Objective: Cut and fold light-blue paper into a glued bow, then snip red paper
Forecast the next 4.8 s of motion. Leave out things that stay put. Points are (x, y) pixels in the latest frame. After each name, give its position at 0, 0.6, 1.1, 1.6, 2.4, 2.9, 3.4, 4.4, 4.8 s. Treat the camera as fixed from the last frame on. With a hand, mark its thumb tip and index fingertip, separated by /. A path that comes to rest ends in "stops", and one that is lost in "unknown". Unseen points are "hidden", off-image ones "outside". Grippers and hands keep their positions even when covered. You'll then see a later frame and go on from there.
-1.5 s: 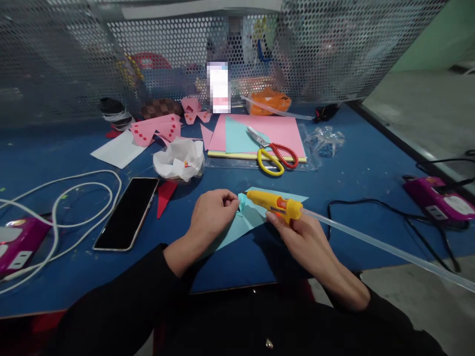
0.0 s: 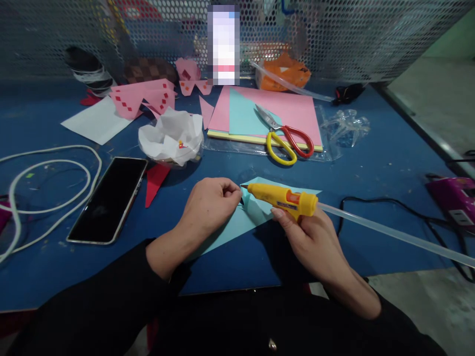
yellow hot glue gun: (289, 200) (289, 199) (289, 200) (287, 202) (387, 147) (358, 111) (363, 118) stops
folded light-blue paper: (245, 212) (245, 212) (245, 212) (245, 212) (249, 206) (249, 204) (249, 205) (262, 203) (261, 204)
left hand: (238, 193)/(240, 200) (238, 194)/(241, 200) (238, 193)/(241, 200) (238, 194)/(240, 200) (235, 194)/(240, 201) (234, 193)/(242, 199) (239, 193)/(247, 189) (257, 215)/(258, 196) (257, 217)/(259, 198)
right hand: (273, 208)/(271, 217) (273, 208)/(275, 223) (273, 207)/(271, 217) (273, 209)/(274, 219) (365, 155)/(347, 165) (355, 124)/(362, 116) (358, 132)/(379, 107) (281, 218)/(271, 198) (282, 219)/(271, 199)

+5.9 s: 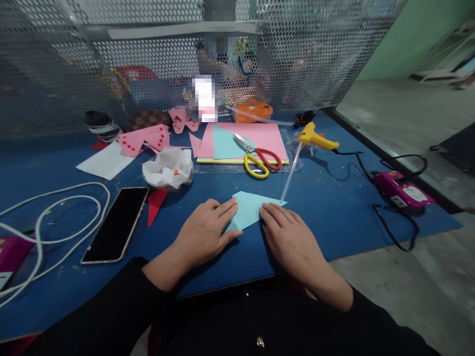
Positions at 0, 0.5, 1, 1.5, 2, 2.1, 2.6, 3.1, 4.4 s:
folded light-blue paper: (243, 212) (243, 212) (243, 211) (243, 212) (243, 211) (244, 211) (244, 211) (242, 212) (232, 223)
left hand: (241, 232)/(239, 206) (240, 230)/(239, 207) (244, 230)/(239, 203) (247, 235)/(238, 203) (246, 234)/(240, 205) (246, 233)/(241, 205) (246, 235)/(240, 205) (247, 239)/(240, 207) (153, 221)/(151, 214)

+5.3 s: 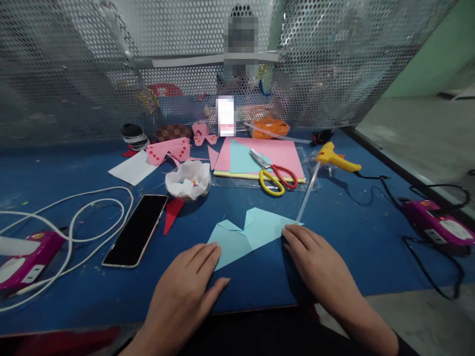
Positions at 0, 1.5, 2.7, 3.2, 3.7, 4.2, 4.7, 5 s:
folded light-blue paper: (246, 238) (227, 236) (228, 234) (236, 239) (238, 244) stops
left hand: (223, 274)/(222, 248) (184, 252)/(197, 241) (226, 254)/(230, 244) (226, 256)/(231, 249) (233, 259)/(236, 257) (230, 256)/(233, 256) stops
right hand: (288, 243)/(282, 229) (269, 246)/(267, 231) (250, 244)/(242, 240) (256, 251)/(247, 247) (250, 253)/(245, 255) (249, 248)/(248, 253) (249, 247)/(251, 252) (246, 250)/(246, 255)

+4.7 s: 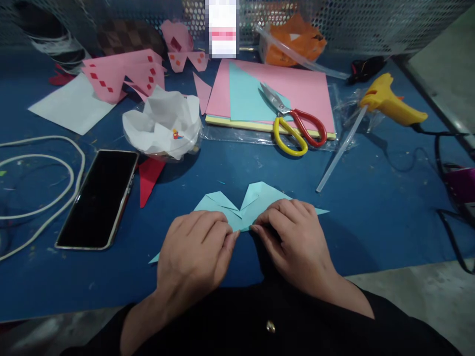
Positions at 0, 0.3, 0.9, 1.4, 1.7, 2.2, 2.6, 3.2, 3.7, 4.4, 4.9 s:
left hand: (232, 230)/(231, 236) (234, 233)/(234, 238) (236, 232)/(238, 237) (236, 230)/(235, 236) (236, 233)/(241, 233) (253, 260)/(249, 237) (260, 260)/(258, 229) (271, 262)/(272, 224) (275, 260)/(280, 221) (282, 258)/(285, 219) (280, 258)/(286, 219)
right hand: (256, 223)/(257, 229) (253, 227)/(252, 232) (253, 227)/(252, 232) (254, 225)/(257, 231) (253, 224)/(258, 230) (262, 221)/(267, 227) (269, 220)/(274, 226) (280, 216)/(285, 222) (293, 211)/(300, 217) (307, 209)/(309, 214) (326, 206)/(328, 208)

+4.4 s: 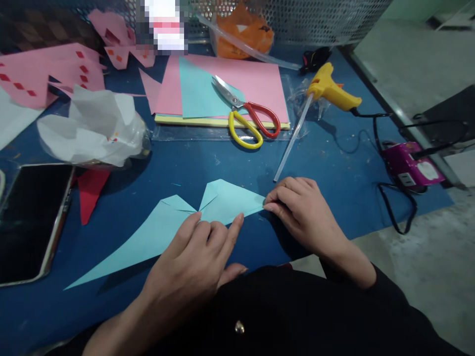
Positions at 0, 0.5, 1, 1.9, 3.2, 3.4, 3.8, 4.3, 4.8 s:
folded light-blue paper: (200, 215) (200, 213) (201, 214) (197, 225) stops
left hand: (241, 254)/(243, 216) (240, 255)/(243, 215) (236, 254)/(237, 218) (167, 249)/(174, 251) (150, 253)/(152, 258) (144, 255)/(147, 261) (138, 255)/(137, 264) (133, 258)/(132, 266) (119, 264)/(117, 272)
right hand: (264, 203)/(268, 207) (282, 197)/(283, 198) (241, 265)/(239, 223) (206, 293)/(199, 241) (186, 308)/(175, 249) (182, 311)/(171, 250) (173, 319)/(163, 252) (163, 325)/(150, 260) (142, 342)/(138, 264)

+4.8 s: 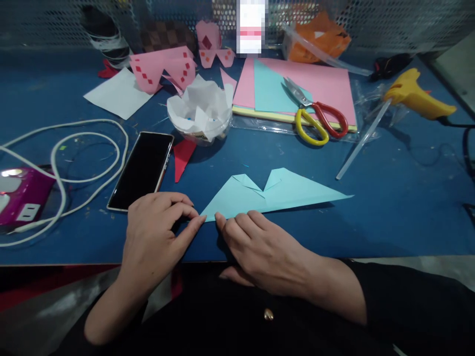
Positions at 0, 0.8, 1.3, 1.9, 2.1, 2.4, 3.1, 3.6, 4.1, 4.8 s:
folded light-blue paper: (263, 198) (262, 199) (264, 198) (261, 188) (262, 187) (261, 186) (264, 184) (262, 188) stops
left hand: (202, 213)/(197, 219) (177, 222)/(185, 213) (234, 222)/(243, 213) (261, 218)/(259, 202) (264, 220)/(257, 204) (261, 221)/(259, 204) (247, 209)/(260, 201) (203, 231)/(212, 214) (252, 207)/(258, 202) (254, 204)/(257, 205)
right hand: (216, 276)/(215, 216) (194, 275)/(189, 225) (289, 206)/(281, 200) (280, 222)/(265, 205) (270, 232)/(258, 207) (275, 232)/(269, 200) (319, 206)/(306, 190) (292, 207)/(274, 199) (280, 202)/(271, 204) (274, 194)/(269, 200)

